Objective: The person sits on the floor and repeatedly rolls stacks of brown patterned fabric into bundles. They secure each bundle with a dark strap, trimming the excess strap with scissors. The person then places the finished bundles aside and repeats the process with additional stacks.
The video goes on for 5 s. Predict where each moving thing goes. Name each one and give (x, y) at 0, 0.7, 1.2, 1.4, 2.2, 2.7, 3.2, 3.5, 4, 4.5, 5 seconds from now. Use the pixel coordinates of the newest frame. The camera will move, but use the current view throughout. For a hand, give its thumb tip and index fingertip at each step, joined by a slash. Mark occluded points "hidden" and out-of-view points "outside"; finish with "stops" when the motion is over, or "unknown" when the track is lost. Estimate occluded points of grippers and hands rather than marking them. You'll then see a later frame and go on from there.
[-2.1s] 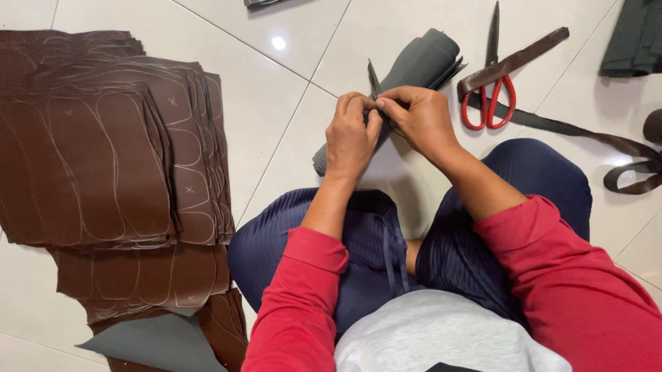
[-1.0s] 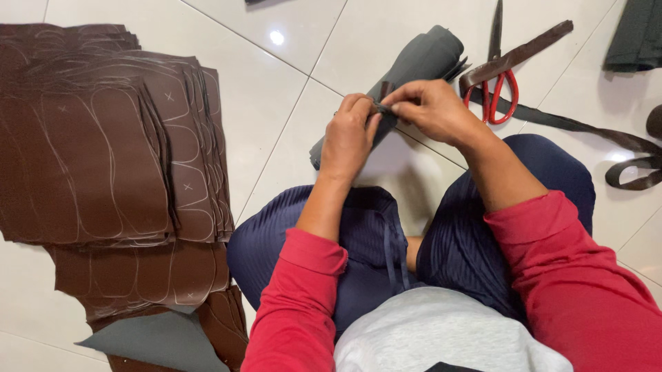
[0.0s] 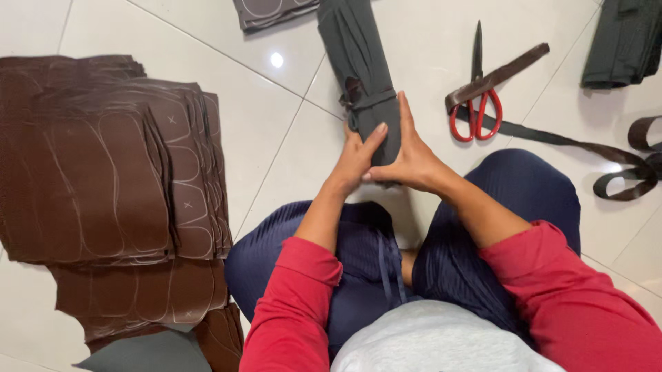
tied dark grey fabric roll: (362, 83) (640, 13) (608, 7) (597, 27) stops
stack of brown patterned sheets with grey backing: hidden hidden hidden hidden outside outside outside (345, 29) (350, 90) (341, 92) (341, 87)
left hand: (383, 126)/(373, 111) (369, 130)/(351, 105) (368, 130)/(353, 106) (366, 126)/(351, 104) (368, 121)/(356, 103) (374, 122)/(361, 102) (350, 105)/(359, 97) (286, 125)/(311, 113) (288, 101)/(291, 104) (289, 117)/(278, 125) (300, 126)/(276, 125)
right hand: (371, 175)/(408, 92) (597, 48)/outside (576, 33)/outside (492, 11)/outside outside outside outside (390, 70)/(387, 70) (379, 161)/(376, 174) (428, 83)/(446, 62) (416, 66)/(448, 34)

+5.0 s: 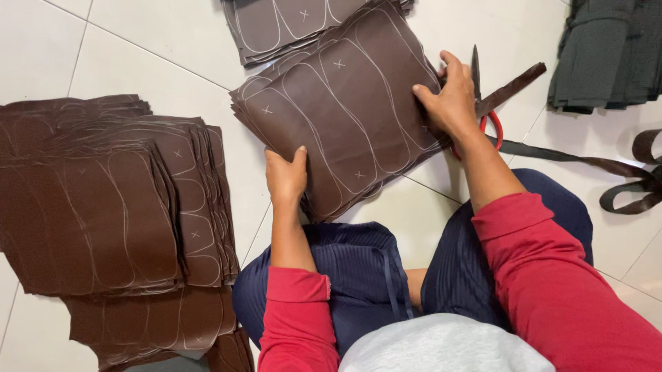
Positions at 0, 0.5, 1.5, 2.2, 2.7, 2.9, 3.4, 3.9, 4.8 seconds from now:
stack of brown patterned sheets with grey backing: (341, 109) (342, 109) (335, 123) (350, 124) (342, 125) (341, 123) (340, 122) (351, 123) (343, 123)
left hand: (302, 148)/(279, 147) (299, 152)/(277, 146) (359, 135)/(368, 135) (370, 143)/(365, 130) (372, 139)/(386, 147) (381, 146)/(386, 138) (386, 150)/(378, 136) stops
right hand: (414, 85)/(443, 54) (414, 100)/(429, 90) (377, 155)/(384, 134) (444, 119)/(450, 99) (381, 147)/(396, 135) (386, 140)/(393, 134) (390, 133)/(395, 135) (444, 115)/(454, 101) (405, 125)/(406, 124)

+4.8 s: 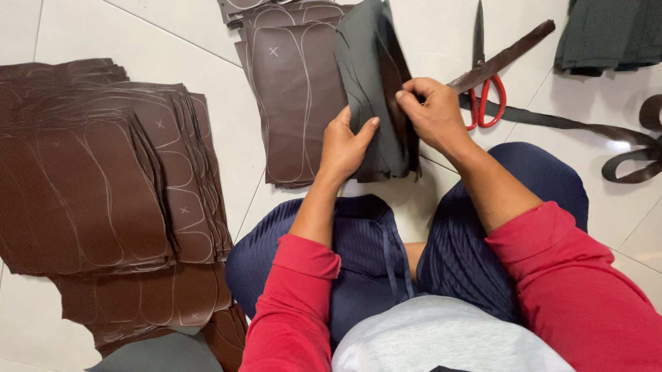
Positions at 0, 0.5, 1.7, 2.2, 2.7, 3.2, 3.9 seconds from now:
left hand: (376, 120)/(369, 104) (378, 122)/(371, 105) (379, 120)/(379, 108) (373, 114)/(370, 105) (366, 107)/(376, 112) (369, 108)/(369, 105) (375, 115)/(373, 107)
right hand: (401, 94)/(402, 93) (407, 94)/(403, 89) (383, 103)/(397, 88) (417, 87)/(423, 68) (378, 116)/(391, 92) (381, 109)/(387, 96) (381, 109)/(396, 91)

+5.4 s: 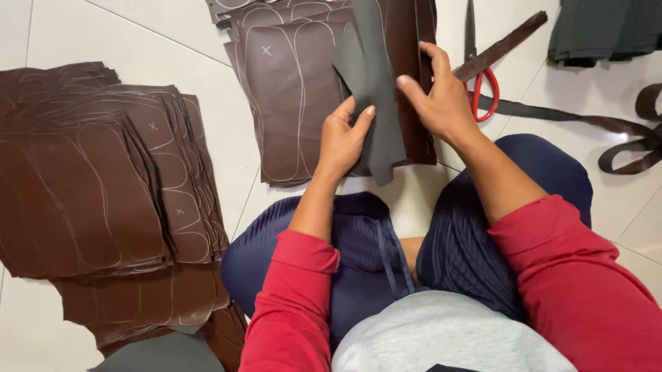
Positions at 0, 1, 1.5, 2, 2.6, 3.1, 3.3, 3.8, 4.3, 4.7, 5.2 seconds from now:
stack of brown patterned sheets with grey backing: (339, 91) (339, 86) (344, 84) (339, 86) (337, 79) (338, 88) (339, 88) (345, 99) (346, 105) stops
left hand: (372, 110)/(372, 96) (280, 96)/(238, 100) (285, 97)/(257, 87) (317, 39)/outside (335, 150)/(336, 146) (346, 164)/(338, 149) (347, 154)/(335, 145) (339, 143)/(327, 139) (351, 159)/(342, 148) (353, 153)/(337, 136) (344, 140)/(332, 138)
right hand: (404, 81)/(427, 45) (409, 75)/(438, 38) (412, 76)/(420, 66) (367, 149)/(365, 146) (372, 167)/(385, 171) (390, 144)/(384, 132) (387, 137)/(383, 122) (370, 145)/(353, 127) (372, 151)/(356, 136) (367, 153)/(356, 133) (365, 152)/(353, 131)

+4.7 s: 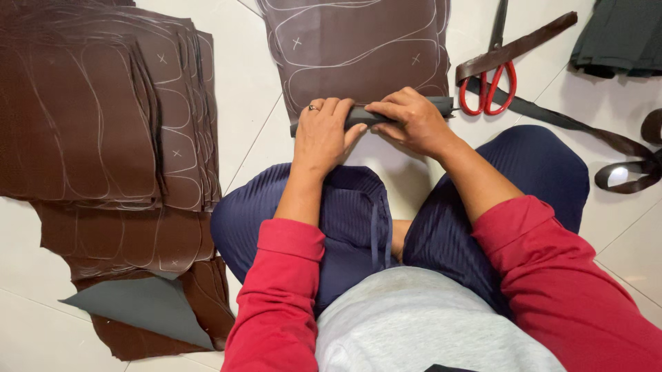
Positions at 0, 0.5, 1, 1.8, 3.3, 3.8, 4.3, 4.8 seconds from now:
stack of brown patterned sheets with grey backing: (364, 76) (363, 78) (364, 77) (361, 72) (361, 66) (354, 70) (353, 62) (365, 77)
left hand: (363, 127)/(350, 108) (355, 114)/(344, 110) (348, 102)/(340, 110) (361, 116)/(343, 98) (359, 96)/(329, 98) (303, 88)/(278, 106) (336, 111)/(325, 79) (361, 141)/(344, 118)
right hand: (377, 131)/(369, 107) (375, 130)/(367, 105) (371, 124)/(359, 104) (365, 116)/(352, 94) (383, 115)/(373, 91) (368, 117)/(355, 98) (367, 96)/(353, 73) (380, 125)/(371, 95)

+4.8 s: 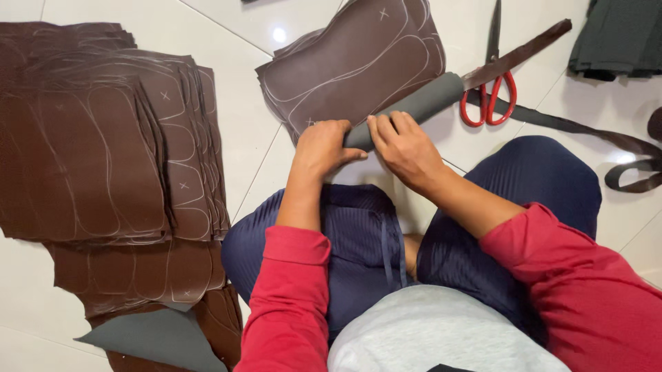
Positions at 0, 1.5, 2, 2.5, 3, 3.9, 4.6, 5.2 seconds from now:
stack of brown patterned sheets with grey backing: (364, 95) (360, 90) (361, 92) (362, 94) (362, 92) (357, 80) (363, 81) (354, 58)
left hand: (365, 157)/(346, 136) (370, 158)/(366, 111) (376, 168)/(370, 118) (378, 167)/(370, 118) (382, 167)/(370, 112) (358, 128)/(353, 87) (360, 122)/(346, 77) (354, 110)/(341, 51)
right hand: (383, 141)/(372, 113) (431, 96)/(421, 85) (455, 32)/(448, 68) (463, 45)/(460, 55) unknown

